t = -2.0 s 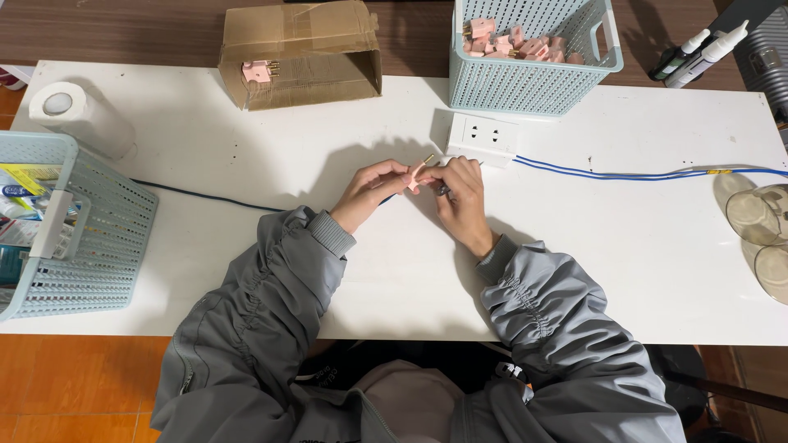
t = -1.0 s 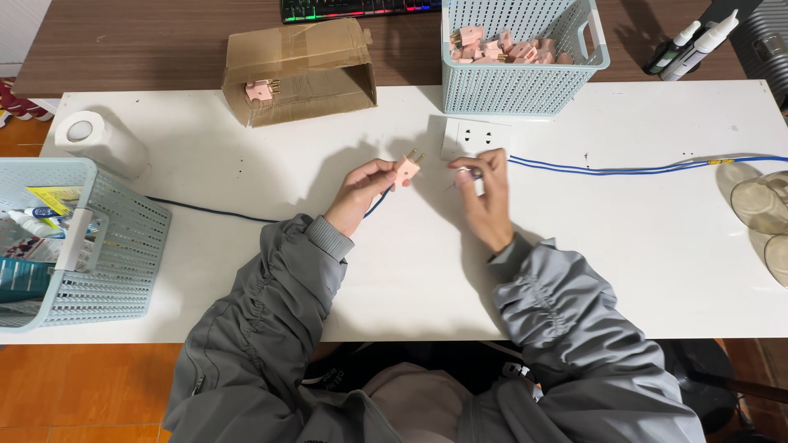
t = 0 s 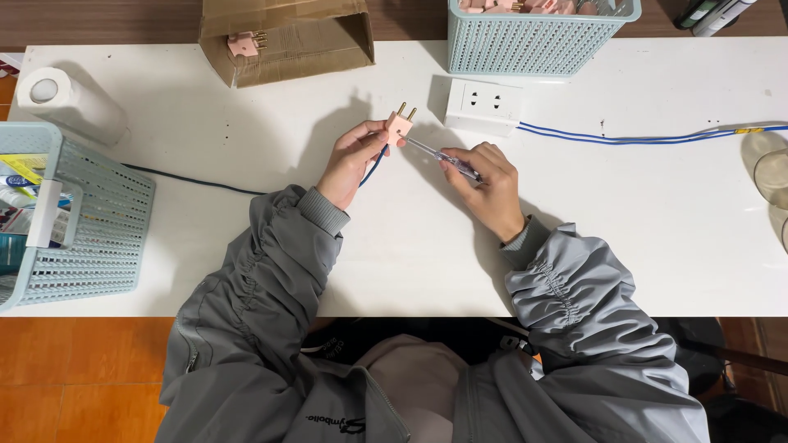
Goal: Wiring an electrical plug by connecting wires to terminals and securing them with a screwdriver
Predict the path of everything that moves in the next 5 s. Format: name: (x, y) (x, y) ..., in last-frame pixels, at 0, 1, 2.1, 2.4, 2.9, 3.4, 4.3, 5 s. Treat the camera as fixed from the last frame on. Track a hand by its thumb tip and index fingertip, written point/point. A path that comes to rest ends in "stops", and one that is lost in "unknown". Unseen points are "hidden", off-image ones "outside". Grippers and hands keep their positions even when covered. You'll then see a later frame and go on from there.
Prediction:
clear-handled screwdriver: (446, 158) (438, 149) (446, 154) (446, 156) (446, 157) (446, 156) (433, 158) (429, 156)
left hand: (388, 136)/(396, 126) (406, 151)/(397, 141) (407, 153)/(397, 142) (407, 153)/(398, 142) (406, 153)/(397, 141) (405, 151)/(397, 139) (402, 148)/(397, 139) (396, 143)/(394, 135)
right hand: (443, 162)/(444, 152) (445, 159)/(451, 156) (445, 158)/(449, 156) (442, 164)/(452, 152) (440, 163)/(450, 153) (442, 162)/(451, 153) (439, 159)/(435, 167) (432, 164)/(434, 165)

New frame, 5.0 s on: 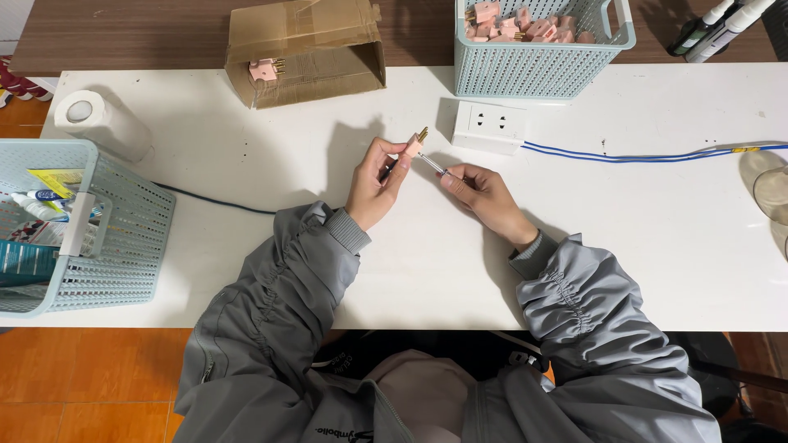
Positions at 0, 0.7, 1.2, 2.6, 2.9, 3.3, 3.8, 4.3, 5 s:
pink two-pin plug with blue cord: (415, 146) (416, 150) (425, 163) (415, 184) (414, 190) (421, 193) (416, 196) stops
white socket box with blue cord: (490, 127) (490, 127) (487, 126) (429, 204) (431, 205) (431, 210) stops
left hand: (405, 160)/(403, 152) (406, 161)/(409, 154) (420, 170)/(429, 158) (408, 181)/(415, 196) (403, 186)/(418, 199) (427, 206)/(419, 178) (427, 206)/(426, 179) (427, 206)/(433, 179) (426, 205)/(426, 181)
right hand: (439, 180)/(441, 181) (447, 177)/(449, 169) (478, 148)/(505, 105) (422, 231)/(432, 180) (422, 231)/(430, 178) (424, 230)/(419, 184) stops

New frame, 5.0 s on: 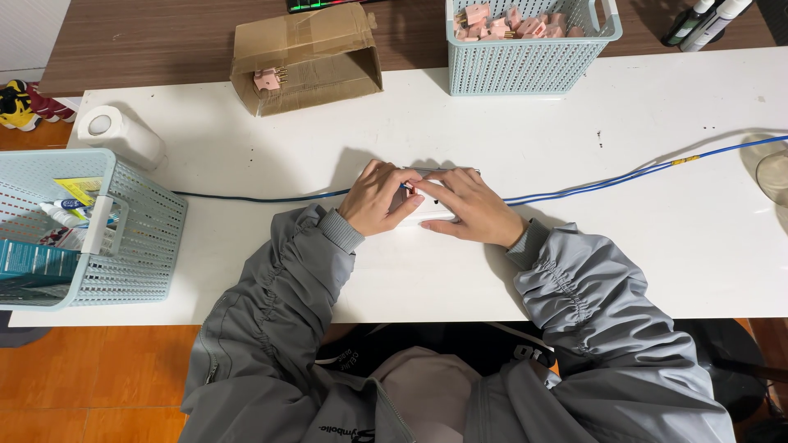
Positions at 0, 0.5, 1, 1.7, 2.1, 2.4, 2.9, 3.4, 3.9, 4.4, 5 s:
left hand: (421, 200)/(420, 177) (420, 200)/(419, 179) (419, 200)/(418, 180) (420, 200)/(419, 180) (419, 201)/(418, 181) (419, 200)/(420, 179) (418, 201)/(419, 182) (419, 201)/(418, 184) (422, 207)/(419, 174) (414, 221)/(408, 175) (415, 220)/(408, 176)
right hand: (425, 224)/(413, 182) (425, 224)/(413, 182) (425, 224)/(413, 183) (425, 224)/(413, 182) (425, 224)/(413, 182) (425, 225)/(414, 183) (425, 224)/(413, 183) (425, 225)/(413, 183) (425, 226)/(415, 181) (434, 219)/(434, 167) (434, 220)/(429, 174)

